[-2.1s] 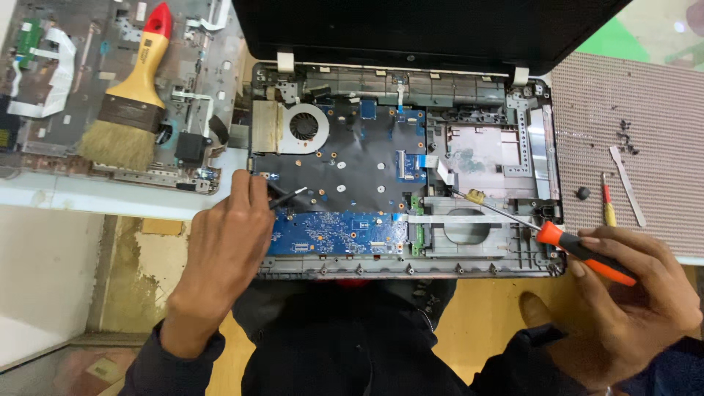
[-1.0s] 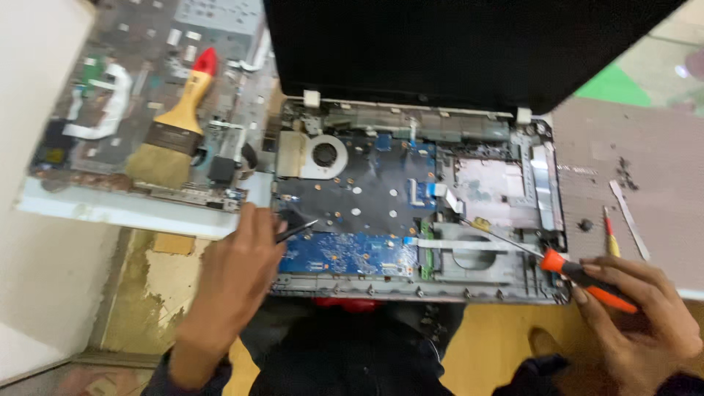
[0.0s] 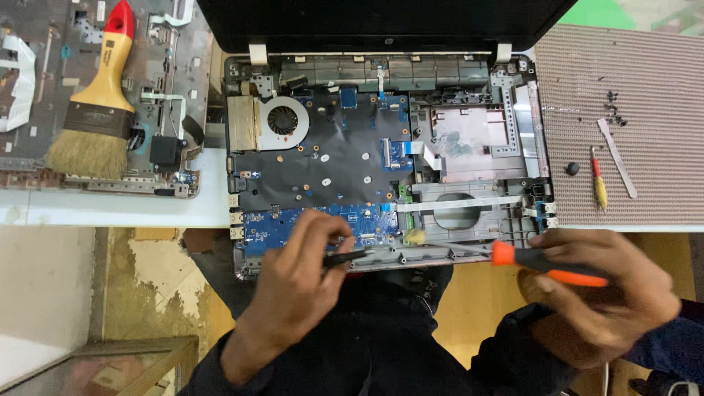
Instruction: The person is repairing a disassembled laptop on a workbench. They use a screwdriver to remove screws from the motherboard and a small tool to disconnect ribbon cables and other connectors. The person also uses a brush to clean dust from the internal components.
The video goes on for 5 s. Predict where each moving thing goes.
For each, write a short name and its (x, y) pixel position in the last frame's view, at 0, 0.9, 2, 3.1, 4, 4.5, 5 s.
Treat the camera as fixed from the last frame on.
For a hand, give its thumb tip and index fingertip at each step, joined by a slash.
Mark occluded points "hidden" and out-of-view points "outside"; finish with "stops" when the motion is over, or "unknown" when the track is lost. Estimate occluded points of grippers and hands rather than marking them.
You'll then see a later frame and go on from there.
orange and black screwdriver: (503, 254) (467, 212) (317, 291) (313, 283) (314, 291) (412, 237) (311, 209)
thin black metal-tipped tool: (341, 259) (251, 217) (269, 184) (289, 208) (304, 199) (302, 178) (303, 174)
black insulating film: (330, 161) (330, 161) (333, 158) (334, 158) (339, 159) (344, 157) (349, 152)
left hand: (340, 260)/(342, 245) (247, 237)/(244, 191) (233, 201)/(266, 175) (248, 207)/(277, 203) (276, 212)/(284, 195) (274, 182)/(282, 186) (271, 177)/(281, 187)
right hand: (533, 285)/(542, 269) (475, 241)/(503, 246) (319, 298)/(330, 284) (313, 296)/(329, 284) (318, 298)/(327, 289) (430, 269)/(431, 226) (323, 224)/(339, 197)

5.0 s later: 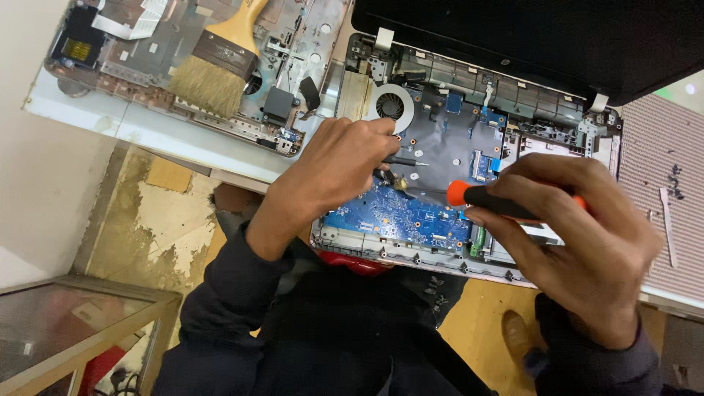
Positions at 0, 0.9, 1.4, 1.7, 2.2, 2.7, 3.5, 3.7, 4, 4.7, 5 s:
orange and black screwdriver: (459, 194) (427, 171) (442, 158) (441, 157) (421, 178) (430, 178) (436, 180) (469, 177) (518, 177) (555, 188) (556, 188)
thin black metal-tipped tool: (398, 161) (398, 158) (396, 156) (390, 155) (392, 156) (395, 155) (396, 154) (389, 160) (394, 159) (409, 201) (433, 220)
black insulating film: (435, 153) (432, 143) (415, 132) (415, 102) (423, 123) (429, 118) (430, 124) (436, 142) (434, 150) (425, 158) (425, 158)
left hand: (365, 156)/(374, 167) (370, 168)/(381, 163) (368, 164)/(381, 161) (360, 161)/(379, 164) (376, 161)/(377, 165) (365, 161)/(370, 169) (363, 161)/(378, 164) (365, 159)/(376, 171) (348, 168)/(388, 158) (413, 223)/(424, 221) (426, 236)/(453, 230)
right hand: (468, 211)/(495, 190) (431, 195)/(478, 170) (478, 186)/(410, 197) (477, 188)/(405, 184) (442, 213)/(428, 167) (446, 205)/(448, 160) (445, 218)/(443, 171) (497, 193)/(486, 172) (560, 202)/(557, 168) (608, 207)/(623, 198) (628, 202)/(618, 177)

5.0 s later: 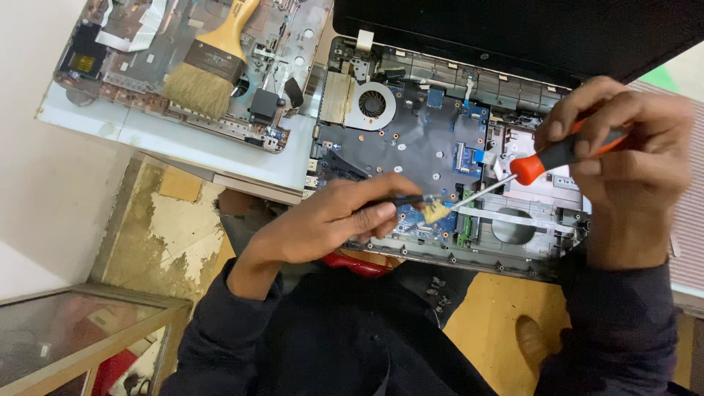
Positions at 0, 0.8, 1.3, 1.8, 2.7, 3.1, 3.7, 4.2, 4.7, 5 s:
orange and black screwdriver: (527, 168) (491, 151) (490, 151) (505, 144) (512, 180) (519, 205) (401, 158) (353, 127) (375, 116) (384, 113)
thin black metal-tipped tool: (403, 200) (386, 196) (385, 194) (369, 185) (348, 182) (346, 169) (353, 156) hidden hidden hidden
black insulating film: (407, 150) (407, 150) (407, 150) (407, 150) (407, 150) (407, 150) (419, 143) (414, 137) (431, 135) (434, 133)
left hand: (394, 215)/(423, 211) (407, 209)/(412, 229) (408, 202)/(421, 216) (384, 202)/(395, 202) (364, 189)/(355, 170) (311, 187)/(340, 160) (332, 154)/(351, 147) (308, 187)/(314, 162) (305, 189)/(319, 173) (309, 190)/(320, 171)
right hand: (595, 177)/(585, 154) (540, 140)/(523, 128) (534, 134)/(524, 128) (549, 127)/(537, 122) (553, 162)/(582, 145) (538, 247)/(530, 205) (385, 191)/(400, 172) (350, 162)/(358, 145) (359, 154)/(371, 139) (361, 152)/(374, 139)

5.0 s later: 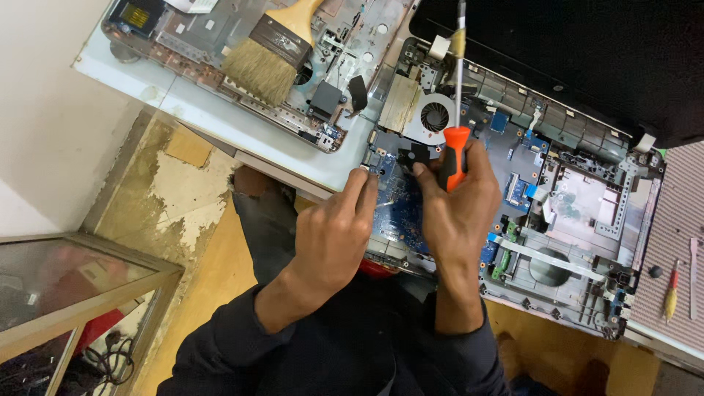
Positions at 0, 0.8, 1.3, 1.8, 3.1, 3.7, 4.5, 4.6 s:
orange and black screwdriver: (456, 137) (609, 274) (645, 285) (626, 280) outside outside outside outside
thin black metal-tipped tool: hidden hidden (326, 227) hidden hidden (419, 187) (396, 188) (394, 188)
small red and yellow pry tool: (672, 293) (672, 293) (672, 293) (672, 293) (672, 293) (672, 293) (532, 245) (527, 245)
black insulating film: (495, 163) (458, 168) stops
left hand: (356, 199)/(372, 182) (375, 213)/(378, 215) (381, 222)/(408, 195) (477, 225)/(493, 187) (464, 207)/(487, 197) (488, 226)/(498, 195) (474, 220)/(479, 189) (451, 210)/(477, 189)
right hand: (421, 172)/(440, 162) (555, 264)/(562, 265) (584, 275)/(600, 302) (575, 275)/(582, 287) outside (666, 284)/(683, 296) (536, 261)/(543, 247) (524, 257)/(533, 248)

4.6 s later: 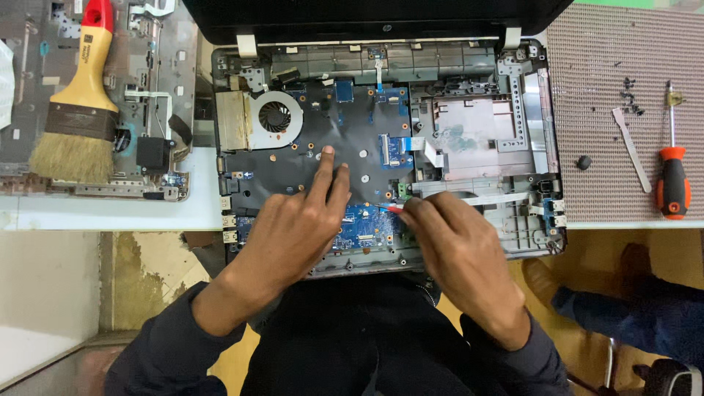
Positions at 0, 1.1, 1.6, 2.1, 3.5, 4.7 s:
thin black metal-tipped tool: (249, 212) (253, 216) (264, 213) (263, 219) (261, 236) (251, 239)
small red and yellow pry tool: (400, 210) (387, 225) (393, 225) (394, 226) (476, 234) (439, 71)
left hand: (323, 205)/(339, 173) (324, 206)/(346, 176) (334, 205)/(352, 179) (365, 215)/(353, 177) (354, 246)/(351, 243) (344, 250)/(347, 236)
right hand: (400, 224)/(407, 211) (380, 234)/(391, 236) (389, 229)/(398, 228) (388, 232)/(398, 229) (457, 249)/(438, 243) (401, 117)/(421, 113)

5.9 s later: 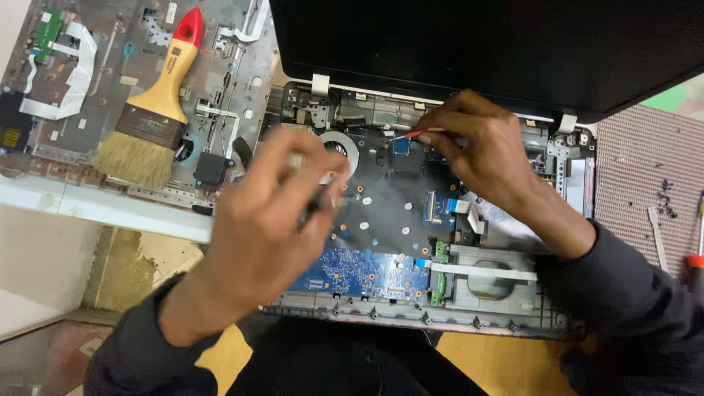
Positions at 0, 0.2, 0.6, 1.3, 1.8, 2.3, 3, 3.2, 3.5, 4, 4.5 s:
thin black metal-tipped tool: (319, 201) (345, 131) (383, 132) hidden hidden (385, 128) (386, 123) (386, 124) (386, 130) (385, 140) (384, 153)
small red and yellow pry tool: (422, 132) (418, 134) (417, 131) (426, 131) (442, 132) (425, 135) (416, 135) stops
left hand: (339, 184)/(340, 172) (332, 138)/(353, 117) (349, 144)/(364, 140) (364, 157)/(391, 145) (365, 149)/(394, 144) (370, 133)/(388, 124) (385, 128)/(397, 125) (384, 130)/(398, 124) (380, 140)/(397, 136) (373, 154)/(388, 149) (374, 158)/(389, 146)
right hand: (421, 140)/(414, 133) (422, 138)/(414, 132) (420, 133)/(413, 131) (431, 132)/(426, 139) (440, 136)/(439, 139) (431, 142)/(426, 141) (424, 138)/(417, 142) (422, 138)/(415, 145) (421, 137)/(415, 146) (425, 138)/(418, 146) (425, 135)/(421, 144)

